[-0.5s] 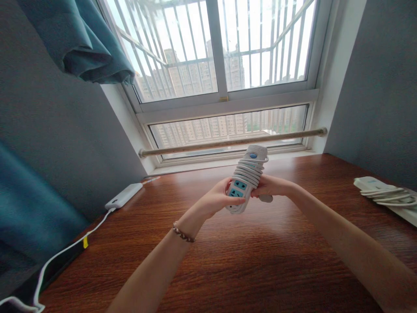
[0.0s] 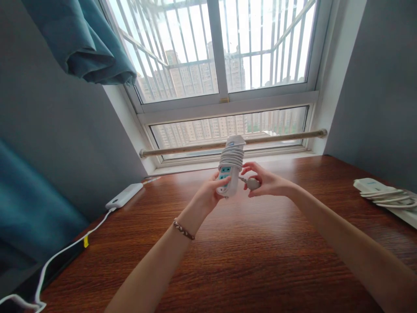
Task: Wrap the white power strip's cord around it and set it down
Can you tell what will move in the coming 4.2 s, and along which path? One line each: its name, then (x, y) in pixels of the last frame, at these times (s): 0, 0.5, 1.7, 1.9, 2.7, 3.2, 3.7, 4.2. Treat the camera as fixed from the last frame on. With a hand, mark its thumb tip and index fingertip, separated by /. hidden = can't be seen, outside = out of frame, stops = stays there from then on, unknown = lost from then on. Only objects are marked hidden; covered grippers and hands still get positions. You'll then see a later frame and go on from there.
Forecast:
white power strip with blue sockets and wrapped cord: (231, 166) (241, 168) (298, 205) (339, 211) (359, 212) (371, 213) (370, 212) (367, 213)
left hand: (233, 176)/(233, 172) (243, 183)/(238, 170) (285, 238)/(275, 215) (288, 246)/(281, 222) (289, 252)/(286, 237) (289, 254)/(288, 239) (290, 257)/(289, 241) (291, 262)/(290, 246)
right hand: (250, 197)/(241, 168) (252, 171)/(255, 181) (305, 205)/(305, 203) (347, 213)/(346, 212) unknown

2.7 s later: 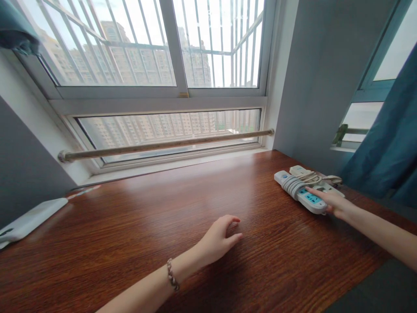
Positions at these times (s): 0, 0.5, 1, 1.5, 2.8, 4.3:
left hand: (242, 236)/(241, 224) (242, 238)/(242, 226) (242, 241)/(243, 227) (243, 245)/(244, 231) (320, 209)/(323, 197) (319, 210)/(319, 198)

